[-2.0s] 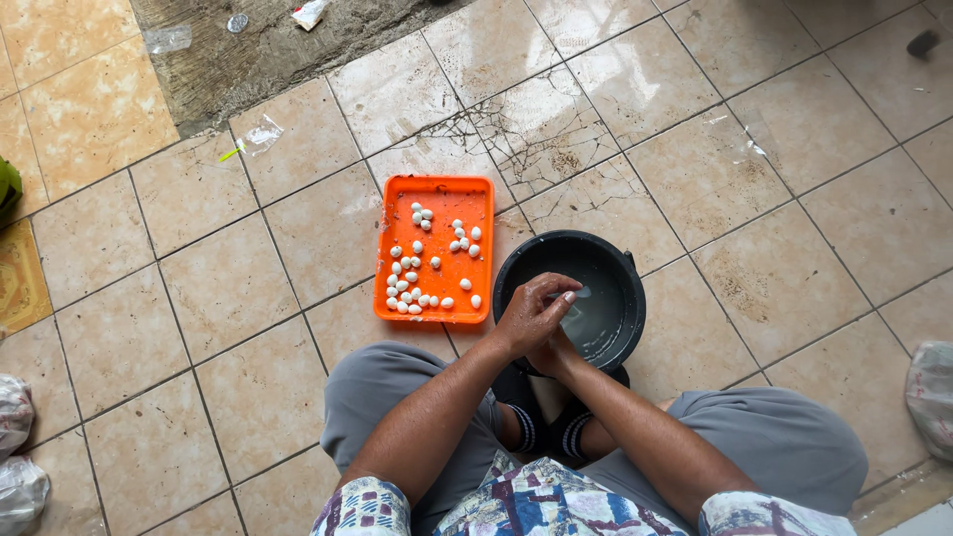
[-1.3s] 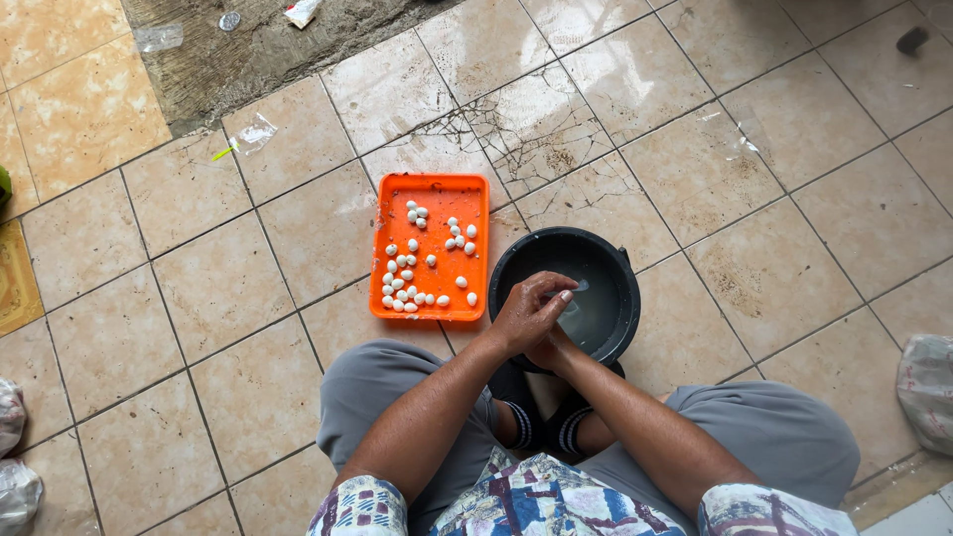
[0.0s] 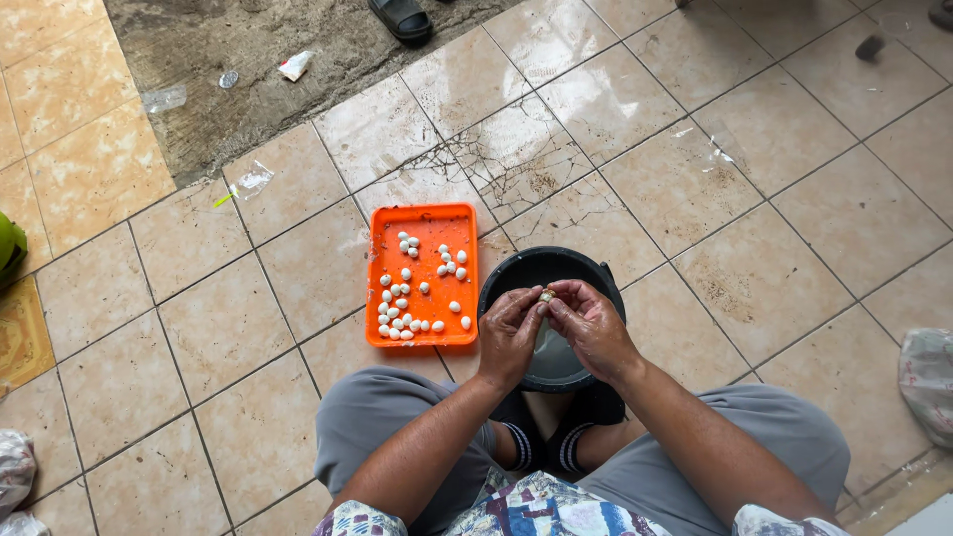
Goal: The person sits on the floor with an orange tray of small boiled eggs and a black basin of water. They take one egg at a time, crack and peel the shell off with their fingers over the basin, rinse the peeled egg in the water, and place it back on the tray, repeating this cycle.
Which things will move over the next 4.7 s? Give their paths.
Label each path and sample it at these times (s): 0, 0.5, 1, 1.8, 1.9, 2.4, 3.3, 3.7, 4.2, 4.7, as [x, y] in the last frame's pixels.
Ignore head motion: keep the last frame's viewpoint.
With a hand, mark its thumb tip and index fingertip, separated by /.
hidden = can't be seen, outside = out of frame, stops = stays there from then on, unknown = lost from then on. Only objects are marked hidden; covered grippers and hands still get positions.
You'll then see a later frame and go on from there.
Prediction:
small boiled quail egg: [546, 296] [542, 298] [547, 294] [544, 297] [546, 296] [543, 298] [551, 309] [546, 306] [548, 320] [545, 305]
left hand: [544, 306]/[541, 291] [538, 306]/[539, 295] [544, 311]/[543, 289] [546, 307]/[552, 292] [546, 306]/[547, 289] [538, 303]/[545, 287] [539, 312]/[552, 294] [540, 312]/[547, 296] [547, 322]/[552, 312] [543, 318]/[547, 296]
right hand: [557, 301]/[551, 291] [549, 305]/[542, 294] [555, 300]/[550, 291] [556, 306]/[552, 295] [556, 304]/[551, 294] [558, 305]/[553, 298] [562, 303]/[565, 297] [580, 289]/[572, 283] [557, 315]/[557, 309] [564, 309]/[562, 301]

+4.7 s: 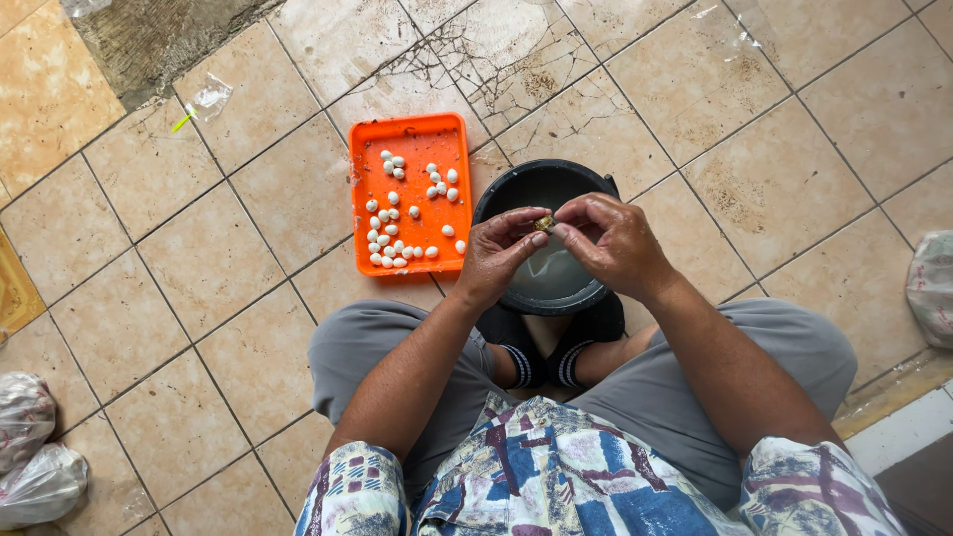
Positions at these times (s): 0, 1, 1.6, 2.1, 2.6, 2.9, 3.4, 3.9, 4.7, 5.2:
left hand: [543, 238]/[547, 214] [537, 233]/[550, 218] [557, 237]/[560, 228] [528, 218]/[535, 197] [544, 237]/[545, 213] [550, 244]/[554, 222] [525, 226]/[522, 200] [543, 236]/[545, 219] [550, 238]/[553, 217] [537, 223]/[543, 200]
right hand: [566, 227]/[563, 218] [559, 235]/[559, 220] [568, 233]/[568, 225] [582, 211]/[573, 203] [563, 226]/[559, 216] [566, 222]/[563, 210] [588, 197]/[586, 194] [563, 221]/[557, 213] [571, 232]/[569, 225] [557, 228]/[553, 215]

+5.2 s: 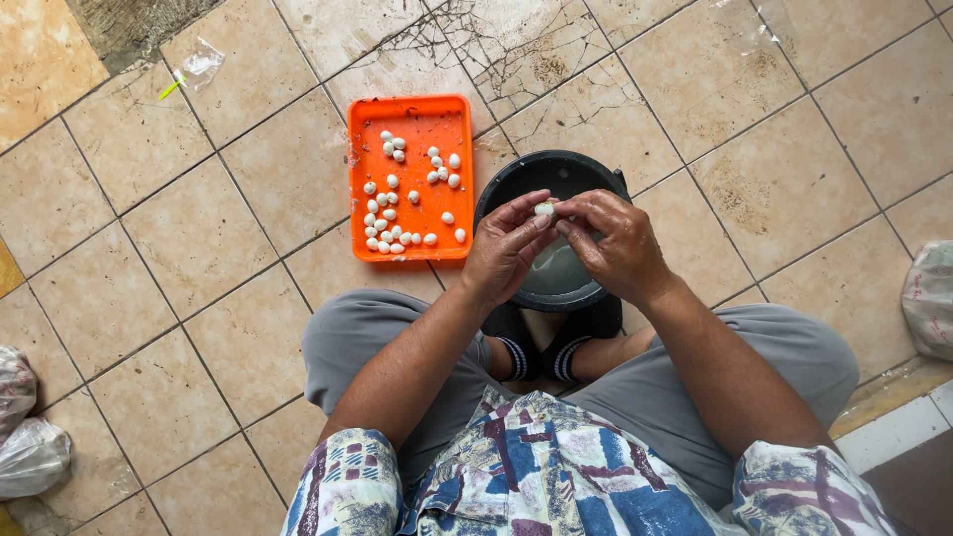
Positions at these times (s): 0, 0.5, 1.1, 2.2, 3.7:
left hand: [541, 217]/[549, 194] [540, 221]/[545, 210] [532, 211]/[553, 210] [560, 237]/[558, 207] [422, 171]/[411, 171]
right hand: [564, 224]/[560, 210] [561, 218]/[560, 209] [573, 215]/[573, 200] [566, 215]/[558, 214] [533, 237]/[529, 236]

